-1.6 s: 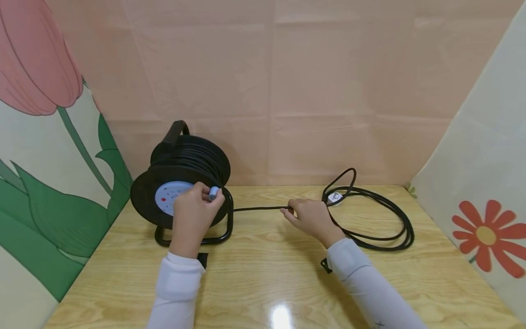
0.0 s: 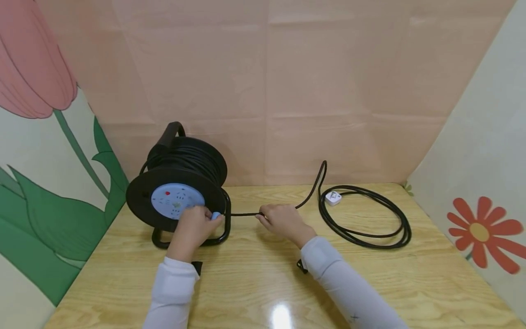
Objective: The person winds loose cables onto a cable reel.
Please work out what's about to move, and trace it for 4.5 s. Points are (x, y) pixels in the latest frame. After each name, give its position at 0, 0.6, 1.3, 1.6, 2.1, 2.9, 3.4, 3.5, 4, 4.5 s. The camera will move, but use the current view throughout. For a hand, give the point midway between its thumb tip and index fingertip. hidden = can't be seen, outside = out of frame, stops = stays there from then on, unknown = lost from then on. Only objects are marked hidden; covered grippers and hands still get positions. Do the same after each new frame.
left hand: (229, 222) (227, 227) (220, 234) (217, 235) (211, 236) (195, 239) stops
right hand: (273, 217) (267, 221) (259, 223) (255, 223) (255, 224) (252, 226) (256, 229) (259, 229) (271, 226) unknown

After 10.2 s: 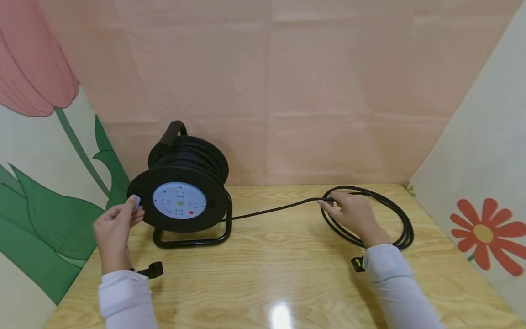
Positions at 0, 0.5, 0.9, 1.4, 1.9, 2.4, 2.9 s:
right hand: (339, 206) (340, 211) (354, 215) (375, 218) stops

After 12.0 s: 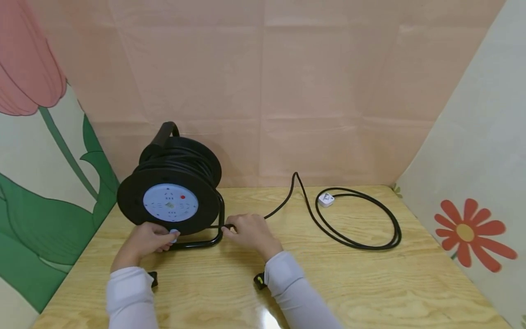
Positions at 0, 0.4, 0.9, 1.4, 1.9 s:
right hand: (238, 229) (236, 231) (235, 233) (258, 228) unknown

